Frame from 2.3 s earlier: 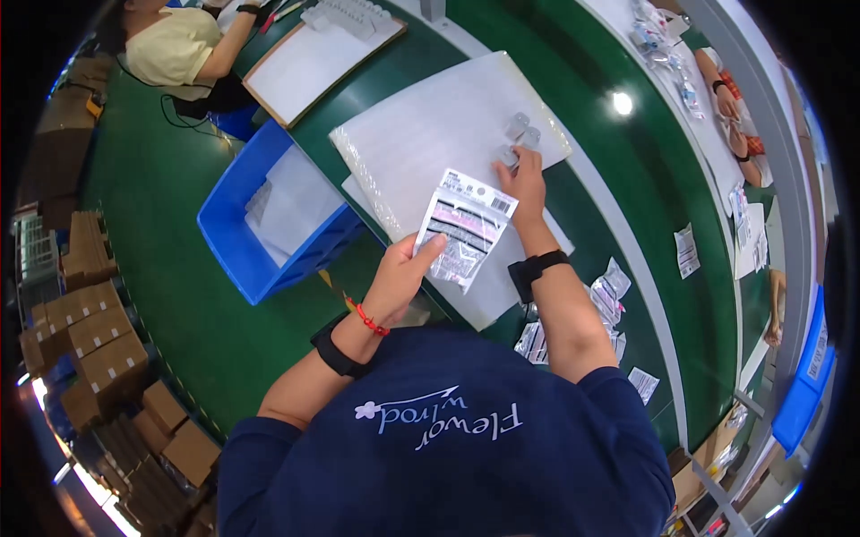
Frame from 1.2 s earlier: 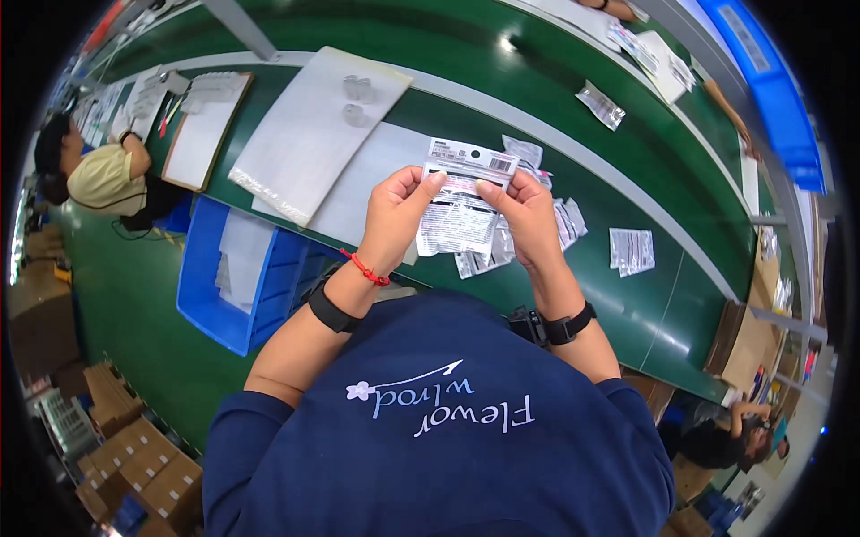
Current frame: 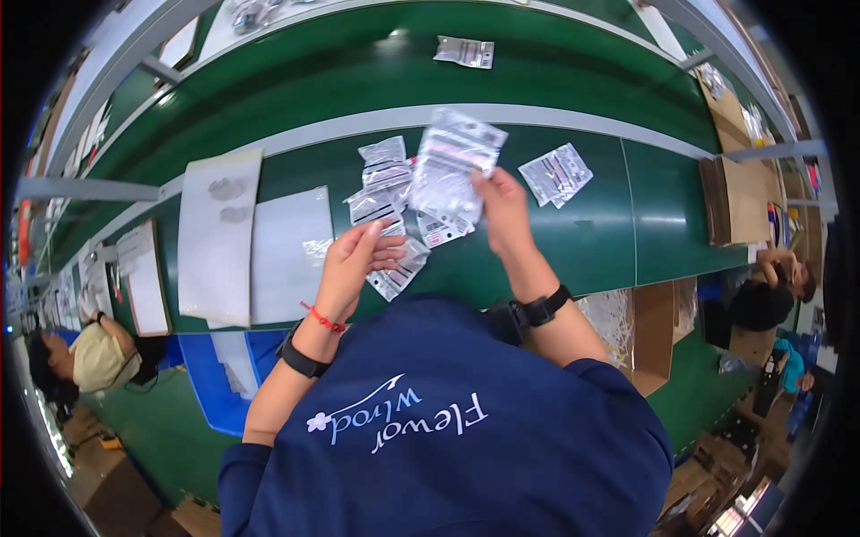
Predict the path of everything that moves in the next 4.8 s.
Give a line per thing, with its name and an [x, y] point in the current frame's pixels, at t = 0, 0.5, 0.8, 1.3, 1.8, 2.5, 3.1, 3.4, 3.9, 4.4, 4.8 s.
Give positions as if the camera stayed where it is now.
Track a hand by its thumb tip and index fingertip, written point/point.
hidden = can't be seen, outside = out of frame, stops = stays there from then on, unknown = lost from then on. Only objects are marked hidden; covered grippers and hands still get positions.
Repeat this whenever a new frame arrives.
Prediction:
silver printed pouch: [454, 164] [559, 174] [557, 172] [558, 168] [586, 153] [557, 153] [545, 154] [539, 151] [529, 146] [533, 156] [533, 156]
silver USB charger pouch: [462, 194] [462, 194] [462, 194] [462, 194] [462, 194] [462, 194] [462, 194] [462, 194] [462, 194] [462, 193] [512, 123]
silver printed pouch: [443, 226] [443, 226] [443, 226] [443, 226] [443, 226] [443, 226] [443, 226] [443, 226] [443, 226] [443, 226] [548, 141]
left hand: [377, 227]/[395, 228] [365, 237]/[374, 232] [372, 243]/[378, 237] [377, 250]/[383, 244] [372, 254]/[379, 247] [374, 257]/[380, 249] [371, 261]/[374, 254] stops
right hand: [479, 175]/[472, 168] [565, 184]/[593, 180] [538, 182]/[563, 169] [525, 188]/[545, 173] [579, 170]/[583, 160] [553, 165]/[565, 148] [563, 165]/[573, 148] [559, 157]/[572, 139] [535, 156]/[552, 137] [471, 191]/[484, 152] [545, 160]/[565, 139]

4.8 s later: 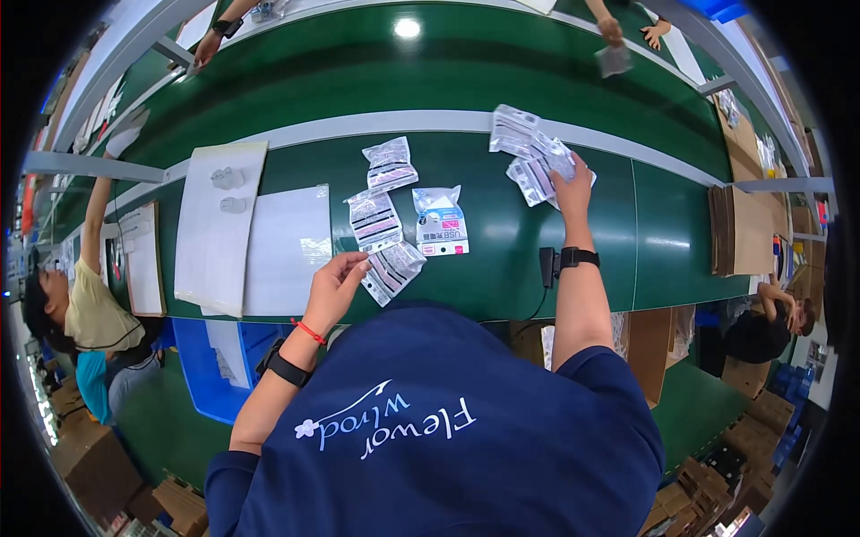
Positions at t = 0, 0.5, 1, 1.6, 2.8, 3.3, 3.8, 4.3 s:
silver USB charger pouch: [516, 133] [516, 129] [519, 139] [521, 143] [370, 225] [385, 213] [386, 227] [391, 218]
silver printed pouch: [551, 154] [557, 163] [557, 175] stops
left hand: [362, 265]/[364, 257] [365, 267]/[366, 259] [370, 262]/[371, 255] [374, 266]/[375, 258] [380, 251]/[368, 213] [379, 253]/[391, 240] [375, 258]/[388, 249] [372, 262]/[378, 249]
right hand: [547, 172]/[569, 153] [517, 156]/[534, 132] [527, 162]/[534, 137] [527, 161]/[522, 162] [395, 236]/[388, 215] [419, 196]/[408, 185] [428, 187]/[418, 182] [447, 176]/[427, 169]

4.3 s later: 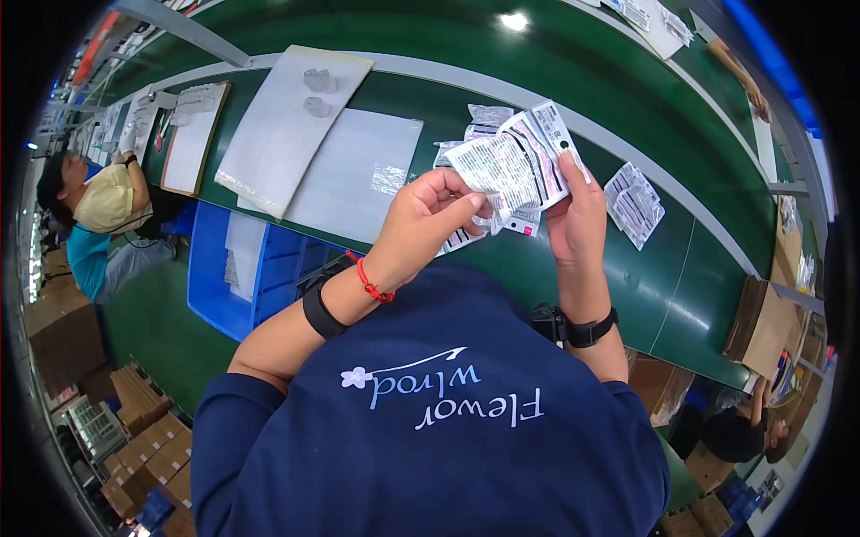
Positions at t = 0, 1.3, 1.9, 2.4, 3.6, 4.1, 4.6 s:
silver USB charger pouch: [517, 164] [495, 168] [459, 182] [475, 187] [481, 189] [479, 197] [477, 199]
left hand: [475, 199]/[482, 190] [494, 177]/[485, 166] [473, 198]/[463, 178] [473, 198]/[471, 179] [486, 201]/[473, 190] [487, 208]/[480, 196] [487, 209]/[477, 198]
right hand: [568, 154]/[547, 142] [582, 160]/[598, 142] [485, 183]/[490, 170] [493, 173]/[499, 171] [504, 173]/[505, 171] [500, 172]/[499, 174] [496, 164]/[487, 165]

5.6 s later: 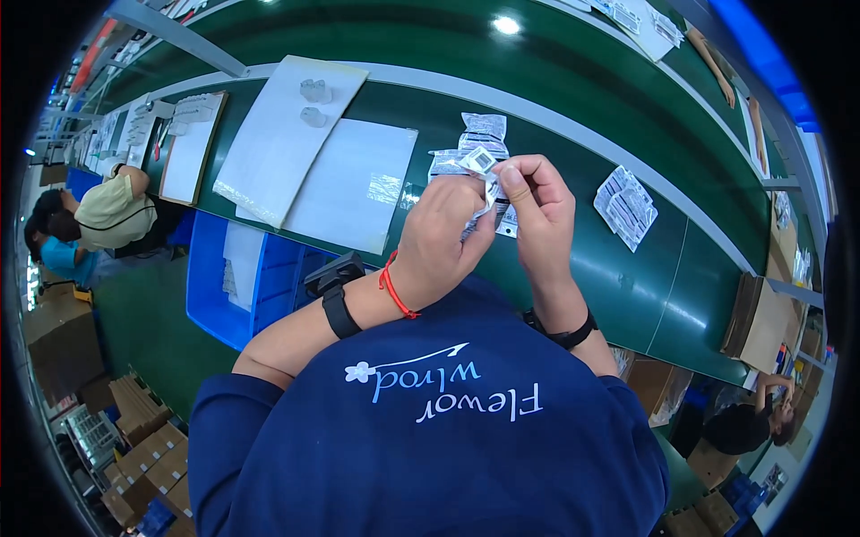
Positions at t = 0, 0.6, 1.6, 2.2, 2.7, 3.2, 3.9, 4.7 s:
silver USB charger pouch: [481, 195] [464, 186] [479, 195] [466, 193] [481, 205] [472, 196] [482, 219] [470, 224]
left hand: [487, 213]/[478, 205] [483, 198]/[462, 181] [490, 219]/[475, 200] [479, 216]/[463, 194] [488, 231]/[475, 201] [477, 210]/[465, 188] [479, 240]/[480, 207] [465, 258]/[460, 218]
right hand: [508, 168]/[496, 173] [497, 178]/[487, 170] [514, 151]/[513, 154] [497, 169]/[494, 168] [514, 167]/[508, 162] [510, 178]/[508, 165] [526, 179]/[515, 172] [498, 204]/[486, 195]

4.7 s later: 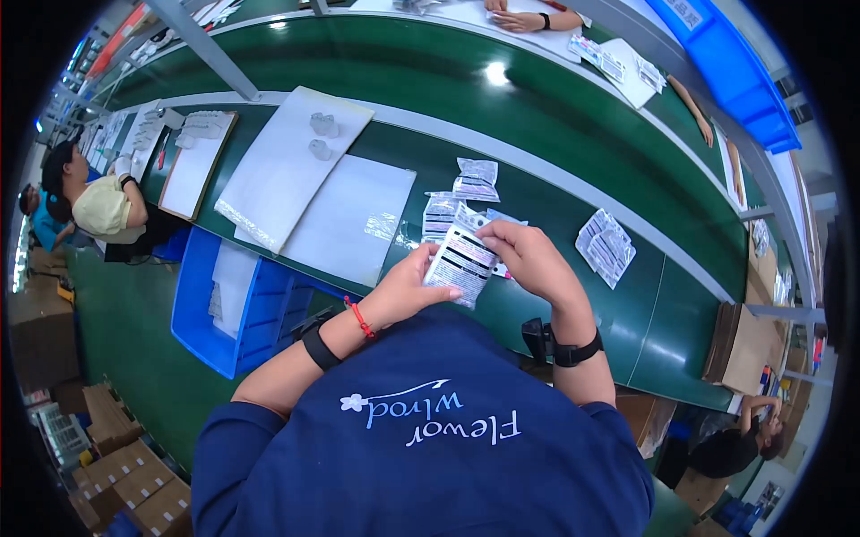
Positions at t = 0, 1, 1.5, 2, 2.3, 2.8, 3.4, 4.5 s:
silver USB charger pouch: [464, 259] [395, 241] [310, 228] [296, 211] [293, 188] [333, 202] [415, 226] [439, 182]
small white USB charger: hidden [434, 217] [372, 119] [362, 120] [344, 117] stops
left hand: [458, 291]/[454, 254] [394, 259]/[395, 250] [312, 253]/[315, 246] [300, 238]/[304, 233] [299, 218]/[303, 210] [336, 225]/[345, 215] [425, 251]/[430, 246] [411, 163]/[425, 159]
right hand: [490, 241]/[479, 233] [443, 235]/[437, 213] [372, 120]/[382, 110] [361, 132]/[372, 118] [354, 151]/[353, 154] [381, 210]/[378, 210] [466, 200]/[465, 192] [485, 218]/[478, 219]

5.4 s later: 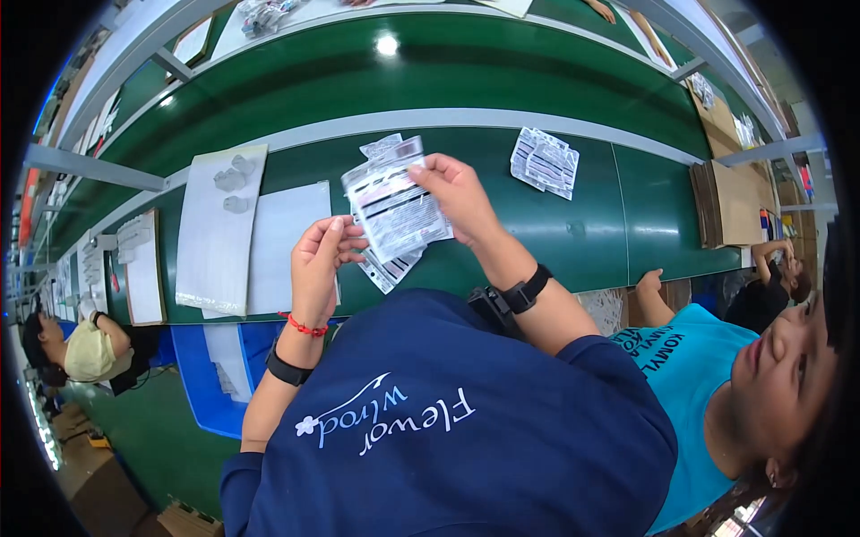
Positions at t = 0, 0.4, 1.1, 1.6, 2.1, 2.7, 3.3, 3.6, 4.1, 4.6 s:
silver USB charger pouch: [398, 204] [503, 156] [492, 152] stops
silver printed pouch: [546, 162] [546, 162] [546, 156] [543, 122] [525, 148] stops
blue and silver USB charger pouch: [436, 212] [436, 212] [436, 212] [436, 212] [436, 212] [431, 206] [446, 224] [332, 293] [308, 292] [286, 292]
left hand: [338, 225]/[350, 218] [330, 243]/[340, 239] [336, 245]/[346, 242] [344, 249]/[353, 247] [341, 256]/[349, 255] [358, 291]/[361, 282] [299, 313]/[301, 288] [311, 303]/[308, 262] [311, 304]/[322, 281] [288, 308]/[298, 288]
right hand: [407, 174]/[401, 174] [522, 143]/[516, 147] [549, 174]/[551, 166] [550, 129]/[550, 128] [510, 175]/[505, 162] [439, 238]/[432, 214] [468, 211]/[460, 213] [356, 260]/[348, 268] [329, 279]/[333, 242] [301, 291]/[314, 253]

